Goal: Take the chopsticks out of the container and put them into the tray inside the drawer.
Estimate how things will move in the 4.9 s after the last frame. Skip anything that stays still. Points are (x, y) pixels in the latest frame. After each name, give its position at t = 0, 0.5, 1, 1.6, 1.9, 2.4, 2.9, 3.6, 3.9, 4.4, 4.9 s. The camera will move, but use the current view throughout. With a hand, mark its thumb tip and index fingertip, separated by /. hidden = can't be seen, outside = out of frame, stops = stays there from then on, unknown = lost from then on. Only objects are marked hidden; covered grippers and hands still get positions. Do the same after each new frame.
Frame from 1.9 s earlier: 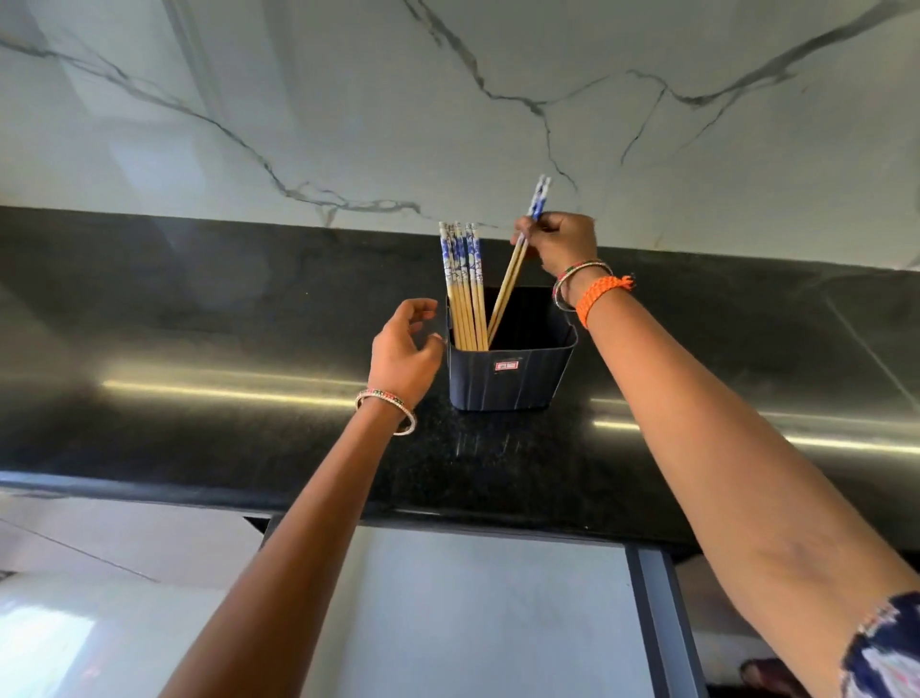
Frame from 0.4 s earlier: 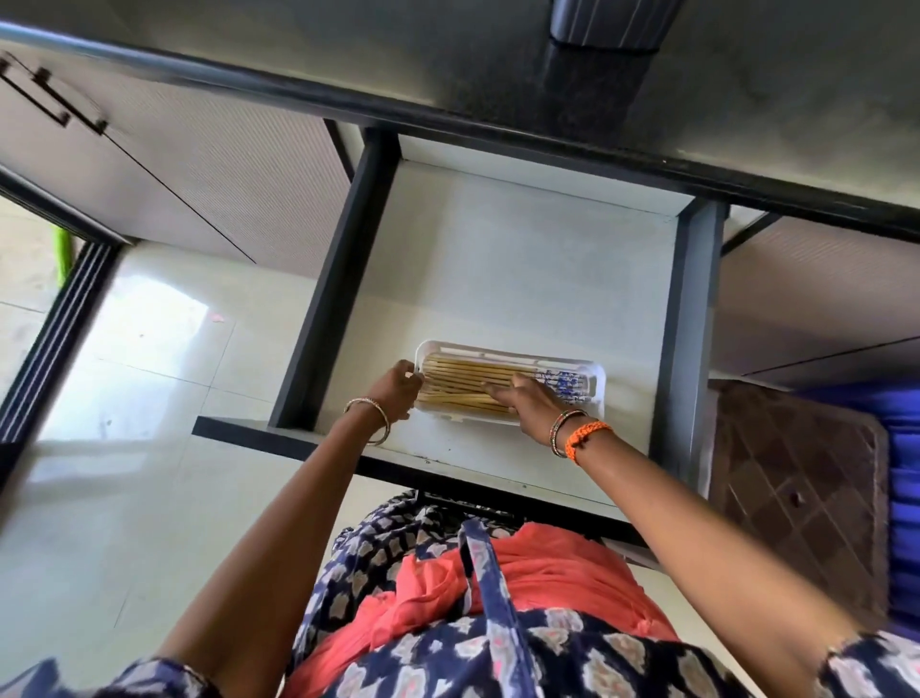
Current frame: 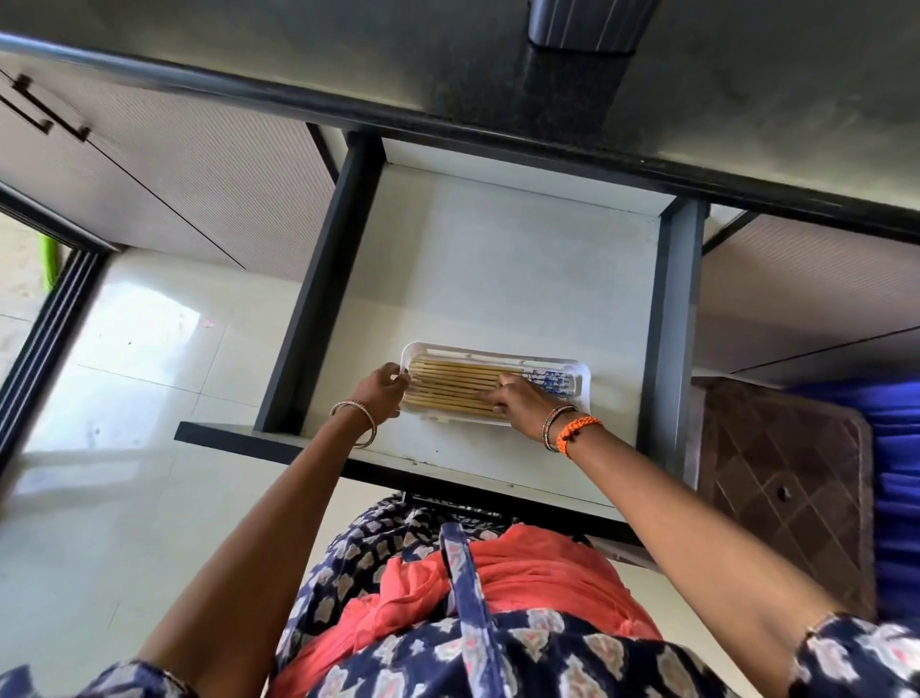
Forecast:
wooden chopsticks with blue-patterned tops: hidden hidden hidden hidden outside outside outside (486, 379) (482, 379) (482, 384) hidden
left hand: (406, 374)/(408, 380) (404, 374)/(411, 390) (407, 378)/(404, 381) (490, 25)/(493, 51) outside outside (509, 30)/(508, 54) (403, 384)/(396, 386) (397, 389)/(402, 401) (402, 386)/(407, 393) (400, 389)/(405, 394)
right hand: (508, 405)/(475, 393) (529, 381)/(488, 379) (515, 307)/(487, 313) outside outside outside outside (495, 388)/(495, 404) (476, 382)/(473, 382) (499, 386)/(483, 376) (513, 384)/(488, 384)

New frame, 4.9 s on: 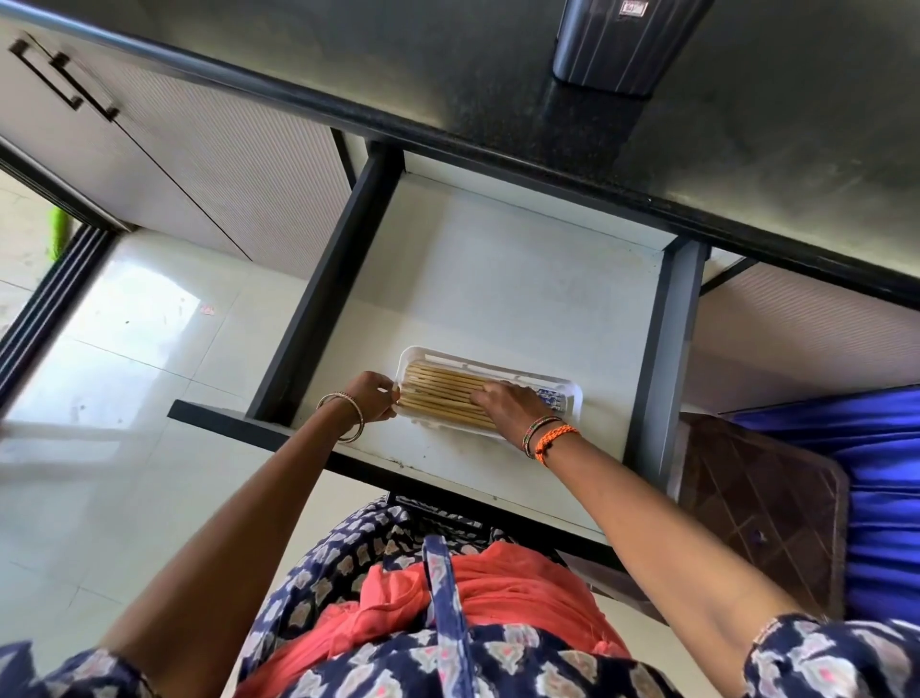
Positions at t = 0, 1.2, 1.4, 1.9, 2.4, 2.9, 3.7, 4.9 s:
wooden chopsticks with blue-patterned tops: hidden outside outside outside (566, 212) (486, 381) hidden hidden
left hand: (393, 395)/(398, 400) outside outside outside (485, 221)/(497, 231) (399, 378)/(398, 347) (398, 371)/(397, 360) outside
right hand: (505, 401)/(481, 399) outside outside outside (553, 200)/(593, 148) (505, 394)/(471, 371) (495, 385)/(481, 372) outside

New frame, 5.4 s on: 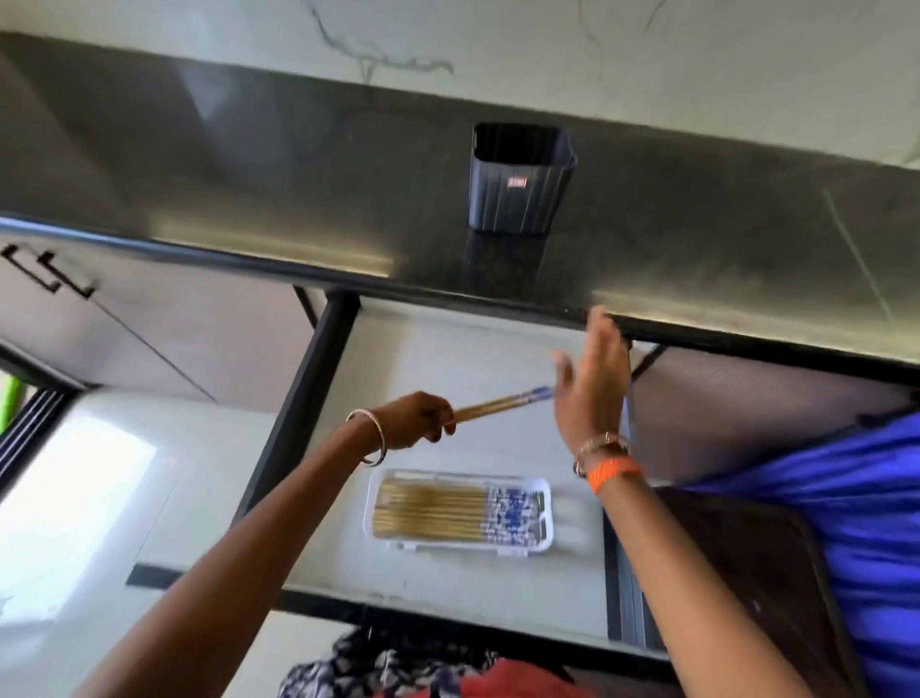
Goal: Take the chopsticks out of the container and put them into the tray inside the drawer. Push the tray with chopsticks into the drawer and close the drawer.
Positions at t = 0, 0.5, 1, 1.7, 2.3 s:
wooden chopsticks with blue-patterned tops: (484, 409) (459, 490) hidden hidden hidden
white plastic tray: (459, 512) (459, 512) (456, 506) (452, 544) (453, 568)
black-sided kitchen drawer: (463, 453) (463, 453) (463, 453) (463, 453) (458, 422)
left hand: (440, 417)/(453, 435) (384, 484)/(367, 456) (367, 510)/(368, 485) (355, 532)/(362, 508) (384, 627)/(411, 601)
right hand: (554, 353)/(584, 320) (490, 504)/(472, 491) (496, 501)/(475, 476) (527, 524)/(500, 489) (527, 653)/(492, 607)

